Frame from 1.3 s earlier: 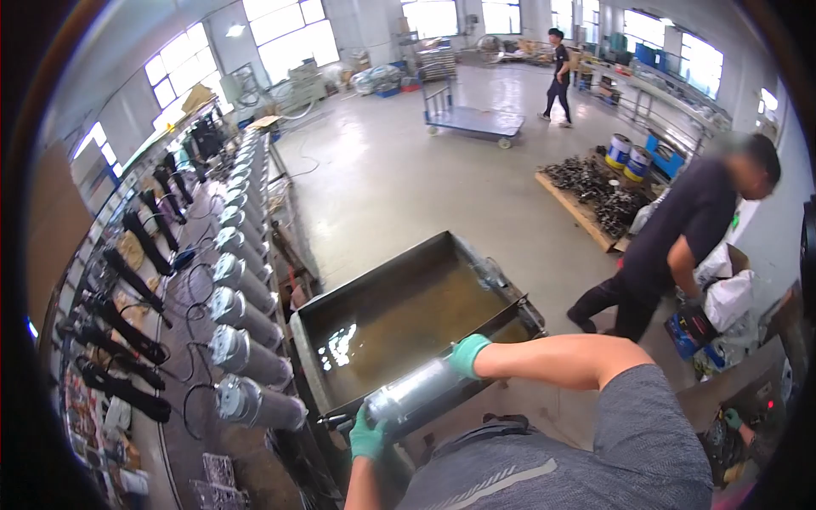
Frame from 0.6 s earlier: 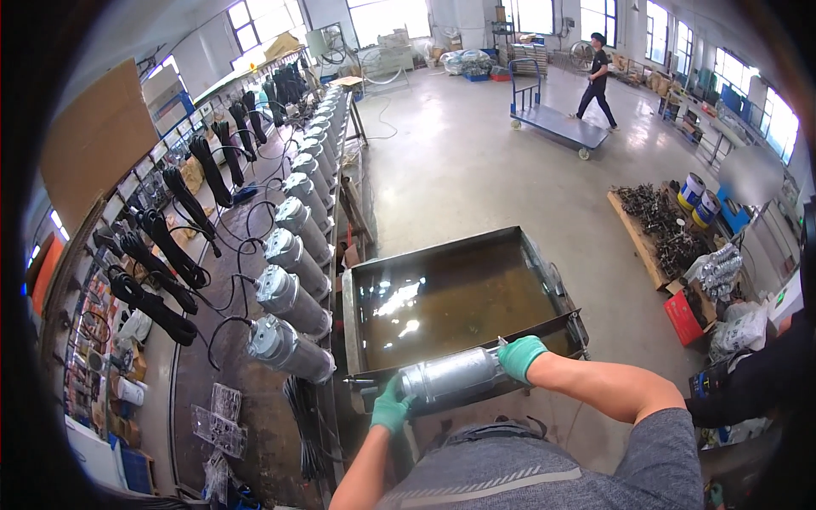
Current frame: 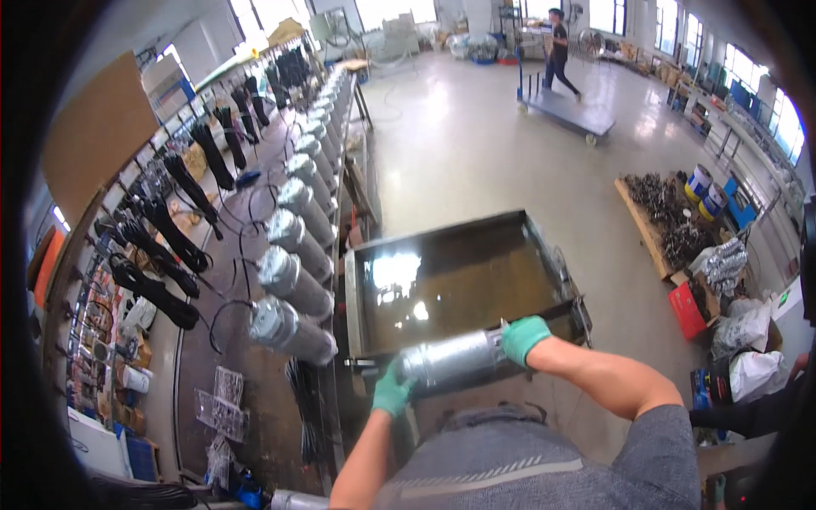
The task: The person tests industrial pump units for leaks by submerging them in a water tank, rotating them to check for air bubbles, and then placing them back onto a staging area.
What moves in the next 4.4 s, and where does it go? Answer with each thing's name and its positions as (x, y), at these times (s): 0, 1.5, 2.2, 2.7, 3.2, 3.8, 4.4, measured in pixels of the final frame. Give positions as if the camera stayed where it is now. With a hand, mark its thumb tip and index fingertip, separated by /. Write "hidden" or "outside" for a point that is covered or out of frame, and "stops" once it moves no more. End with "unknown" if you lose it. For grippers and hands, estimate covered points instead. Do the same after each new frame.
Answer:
silver pump unit: (450, 360) (451, 358) (455, 360) (460, 355) (446, 359) (310, 458) (313, 461)
coiled black power cable: (305, 408) (305, 408) (305, 408) (305, 400) (197, 481) outside outside
left hand: (416, 379)/(398, 355) (408, 380)/(395, 353) (342, 391)/(325, 383) (322, 417)/(304, 420) (186, 491)/(178, 457) unknown
right hand: (507, 343)/(510, 337) (580, 322)/(582, 321) (544, 327)/(547, 330) (511, 326)/(508, 325) (502, 327)/(498, 329) (348, 445)/(349, 446) (349, 444)/(358, 450)

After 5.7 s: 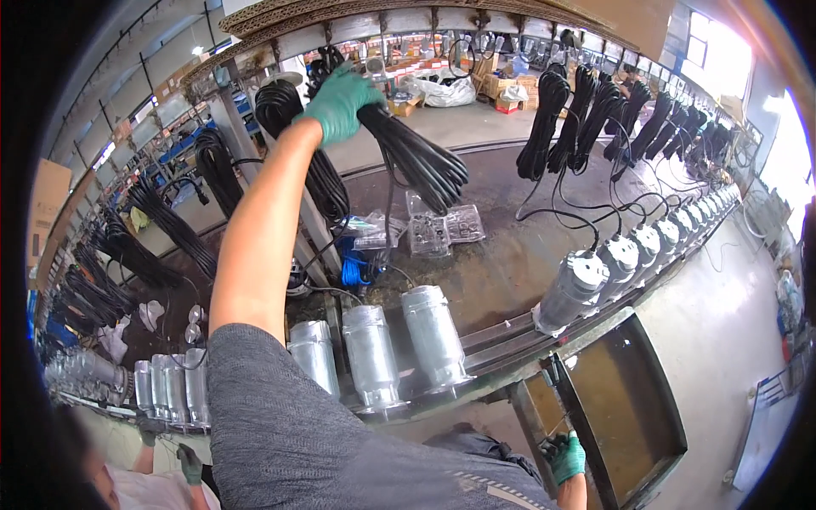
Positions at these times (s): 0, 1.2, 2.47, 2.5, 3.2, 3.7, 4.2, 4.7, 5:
coiled black power cable: (395, 138) (355, 145) stops
metal water tank: (606, 408) (610, 416) (621, 416) (621, 415) (650, 383) (657, 375) (661, 377) (661, 375) (655, 372)
left hand: (347, 116)/(377, 104) (533, 344)/(536, 335) (599, 354)/(586, 352) (601, 353)/(588, 351) (637, 329)/(625, 329) (644, 330)/(633, 331) (638, 329)/(632, 327) (644, 330)/(641, 323) (649, 310)/(648, 300)
right hand: (575, 431)/(559, 436) (583, 478)/(574, 477) (640, 467)/(634, 472) (642, 465)/(637, 470) (677, 431)/(672, 438) (679, 432)/(676, 438) (678, 430)/(675, 435) (676, 426)/(674, 433) (677, 439)/(667, 442)

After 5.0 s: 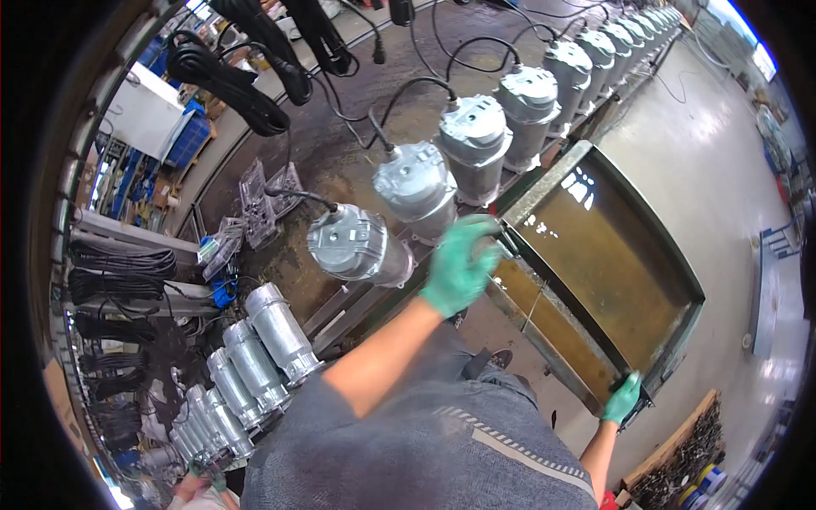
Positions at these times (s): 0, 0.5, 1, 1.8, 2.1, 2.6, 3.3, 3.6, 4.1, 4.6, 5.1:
silver pump unit: (358, 247) (363, 243) (443, 303) (548, 319) (561, 326) (564, 315) (561, 321) (543, 322) (558, 326) (555, 325) (552, 323)
coiled black power cable: (229, 84) (229, 84) (229, 84) (229, 84) (229, 84) (236, 78) (243, 151) (320, 206) stops
left hand: (495, 246)/(493, 228) (325, 189)/(352, 196) (399, 267)/(410, 287) (514, 257)/(525, 275) (479, 278)/(490, 278) (278, 96)/(246, 97) (256, 167)/(257, 159) (389, 236)/(387, 214) (509, 275)/(502, 271) (506, 275)/(505, 259) (523, 303)/(539, 267)
right hand: (636, 374)/(624, 373) (593, 354)/(579, 357) (526, 316)/(521, 318) (604, 335)/(592, 342) (611, 342)/(596, 348) (614, 332)/(596, 336) (614, 337)/(599, 329) (607, 338)/(595, 341) (618, 352)/(609, 359) (619, 349)/(613, 361) (610, 426)/(618, 434)

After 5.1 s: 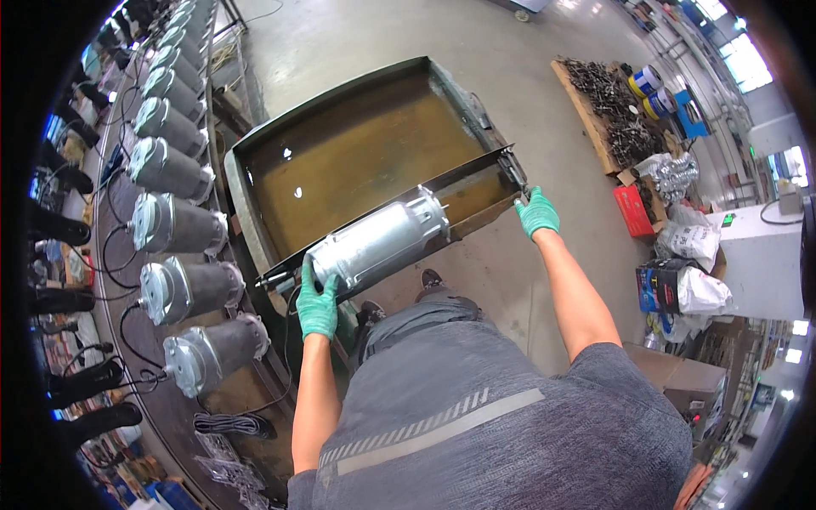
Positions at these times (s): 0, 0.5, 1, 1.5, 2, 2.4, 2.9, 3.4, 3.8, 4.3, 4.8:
metal T-handle tool: (513, 172) (511, 171) (447, 207) (430, 204) (429, 203) (432, 204) hidden hidden hidden hidden hidden
left hand: (335, 281)/(305, 255) (330, 277)/(311, 248) (332, 276)/(315, 248) (337, 275)/(317, 246) (340, 274)/(320, 246) (341, 274)/(321, 245) (343, 272)/(324, 245) (342, 273)/(324, 249) (346, 270)/(326, 245) (342, 270)/(319, 245) (340, 275)/(317, 248)
right hand: (517, 200)/(532, 192) (513, 187)/(520, 183) (461, 207)/(457, 194) (444, 216)/(437, 214) (431, 210)/(449, 207) (438, 210)/(455, 212) (441, 205)/(433, 187) (440, 211)/(432, 194) (437, 211)/(440, 200) (426, 205)/(434, 194) (424, 217)/(423, 206)

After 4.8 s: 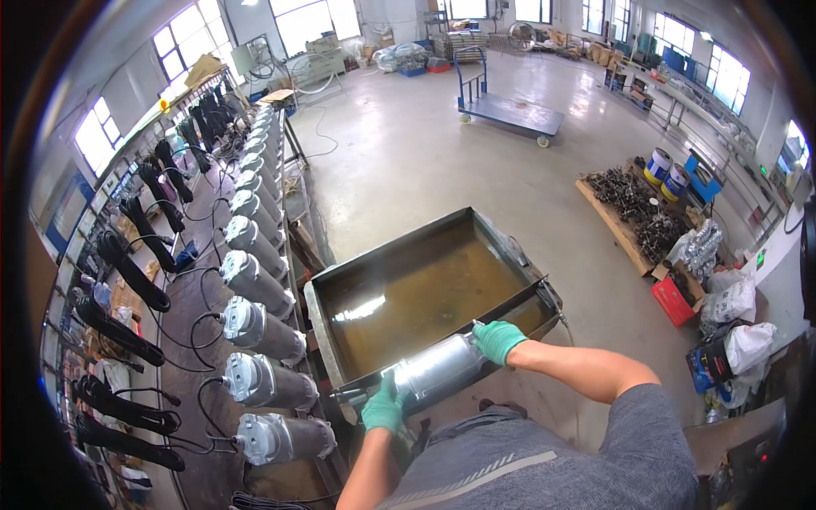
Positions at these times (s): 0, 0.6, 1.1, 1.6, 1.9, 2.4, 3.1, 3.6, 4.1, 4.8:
right hand: (477, 345)/(476, 336) (473, 350)/(481, 325) (471, 343)/(489, 342) (496, 340)/(506, 333) (550, 317)/(563, 317) (514, 291)/(518, 284) (486, 343)/(489, 334) (486, 349)/(490, 338) (484, 343)/(487, 335) (545, 295)/(550, 292)

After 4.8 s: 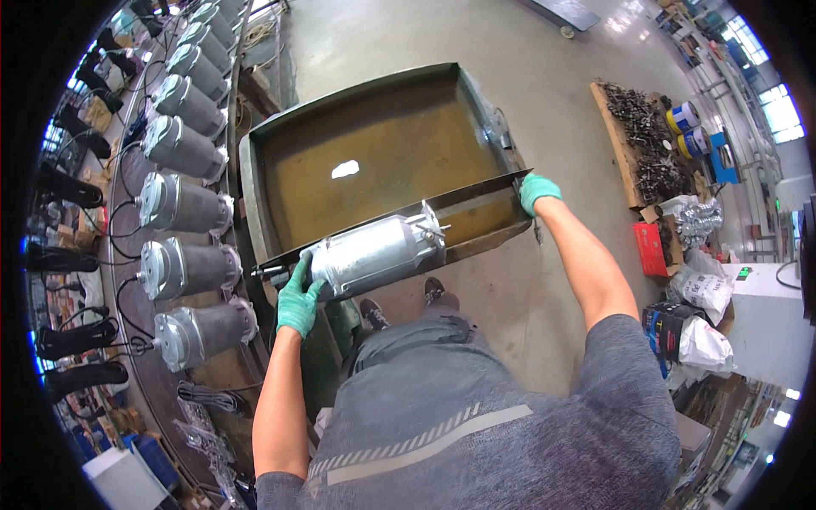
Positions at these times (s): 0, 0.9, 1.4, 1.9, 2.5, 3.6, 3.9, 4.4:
silver pump unit: (375, 254) (375, 253) (375, 252) (391, 245) (393, 245) stops
slim metal hand tool: (272, 272) (272, 272) (272, 272) (272, 272) (274, 281) (300, 282) (296, 285) (304, 283)
left hand: (321, 284)/(307, 254) (327, 268)/(313, 242) (333, 274)/(316, 250) (262, 263)/(266, 270) (282, 275)/(277, 277) (315, 283)/(311, 264) (311, 282)/(316, 266) (316, 288)/(310, 265)
right hand: (522, 189)/(530, 188) (431, 243)/(434, 228) (435, 236)/(440, 223) (446, 232)/(452, 215) (437, 206)/(451, 195) stops

